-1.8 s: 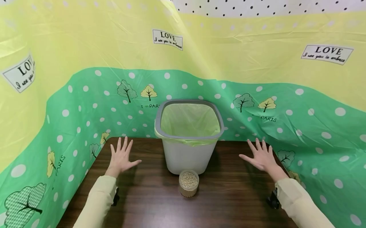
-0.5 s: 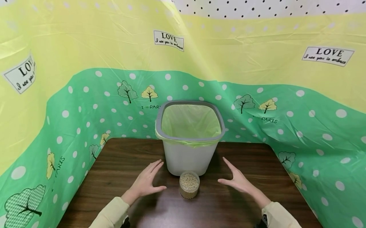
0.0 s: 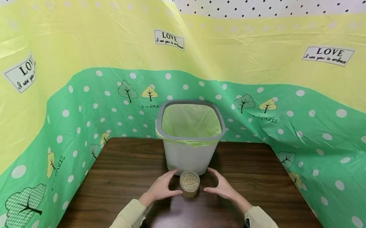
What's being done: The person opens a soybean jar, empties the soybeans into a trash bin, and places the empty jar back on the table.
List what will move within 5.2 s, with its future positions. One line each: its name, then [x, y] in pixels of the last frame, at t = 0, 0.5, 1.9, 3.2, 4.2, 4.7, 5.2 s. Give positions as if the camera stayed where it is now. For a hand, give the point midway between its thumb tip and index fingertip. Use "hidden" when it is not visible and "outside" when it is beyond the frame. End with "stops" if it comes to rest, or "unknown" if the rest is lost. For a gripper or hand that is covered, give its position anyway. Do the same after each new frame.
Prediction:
clear plastic soybean jar: [189, 187] [189, 186] [190, 172] [191, 178] [192, 176] [194, 177] [196, 175]
round translucent jar lid: [189, 181] [189, 181] [188, 166] [189, 171] [191, 171] [192, 170] [194, 168]
left hand: [185, 181] [192, 182] [190, 169] [191, 170] [194, 171] [192, 169] [192, 167]
right hand: [212, 179] [201, 186] [198, 169] [196, 175] [197, 174] [199, 174] [201, 172]

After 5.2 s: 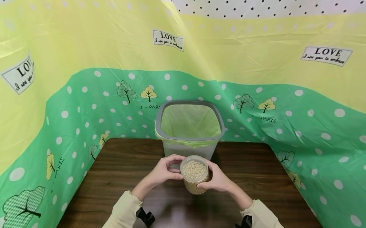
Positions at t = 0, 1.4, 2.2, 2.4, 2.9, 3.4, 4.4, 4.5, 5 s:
clear plastic soybean jar: [196, 176] [197, 166] [198, 166] [197, 173] [197, 165] [196, 171] [198, 169] [199, 168] [204, 167]
round translucent jar lid: [194, 169] [195, 162] [197, 162] [197, 166] [195, 161] [195, 166] [194, 161] [191, 159] [168, 159]
left hand: [192, 168] [193, 163] [194, 163] [194, 166] [194, 162] [195, 165] [193, 161] [191, 160] [169, 161]
right hand: [200, 173] [202, 165] [202, 165] [203, 171] [202, 164] [201, 170] [203, 168] [203, 167] [209, 166]

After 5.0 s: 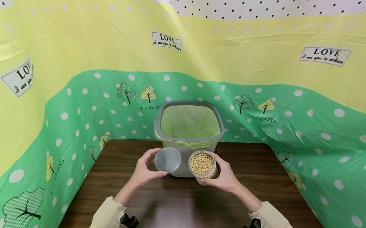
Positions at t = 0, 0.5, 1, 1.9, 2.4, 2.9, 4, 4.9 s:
clear plastic soybean jar: [203, 167] [207, 169] [209, 169] [213, 170] [217, 169] [222, 165] [227, 159] [236, 120]
round translucent jar lid: [168, 160] [151, 168] [149, 175] [150, 181] stops
left hand: [169, 162] [153, 170] [153, 176] [153, 184] [149, 168] [160, 132] [168, 128] [167, 128]
right hand: [208, 166] [214, 168] [215, 168] [219, 169] [222, 167] [228, 165] [233, 159] [242, 120]

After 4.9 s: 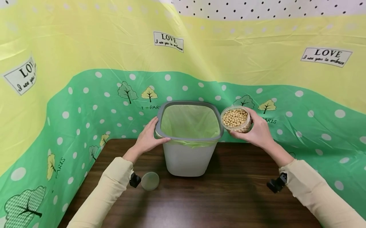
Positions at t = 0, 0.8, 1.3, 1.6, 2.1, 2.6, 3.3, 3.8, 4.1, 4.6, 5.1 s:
clear plastic soybean jar: [237, 120] [222, 109] [217, 106] [214, 108] [211, 108] [209, 110] [207, 112] [208, 112] [208, 112] stops
right hand: [243, 120] [230, 110] [225, 108] [223, 108] [220, 109] [218, 110] [215, 112] [215, 114] [215, 113] stops

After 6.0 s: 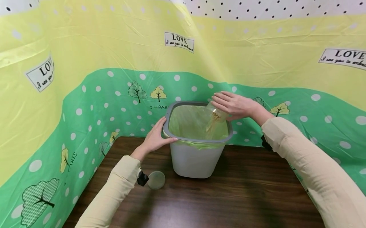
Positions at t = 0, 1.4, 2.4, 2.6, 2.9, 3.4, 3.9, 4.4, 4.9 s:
clear plastic soybean jar: [219, 110] hidden [244, 107] [253, 117] [259, 133] [255, 162] [245, 175] [243, 180] [245, 183]

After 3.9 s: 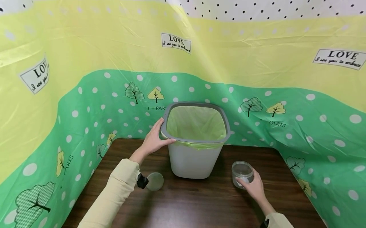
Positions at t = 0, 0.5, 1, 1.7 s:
clear plastic soybean jar: [242, 175] [241, 180] [243, 183] [243, 183]
right hand: [250, 174] [248, 180] [250, 184] [255, 181]

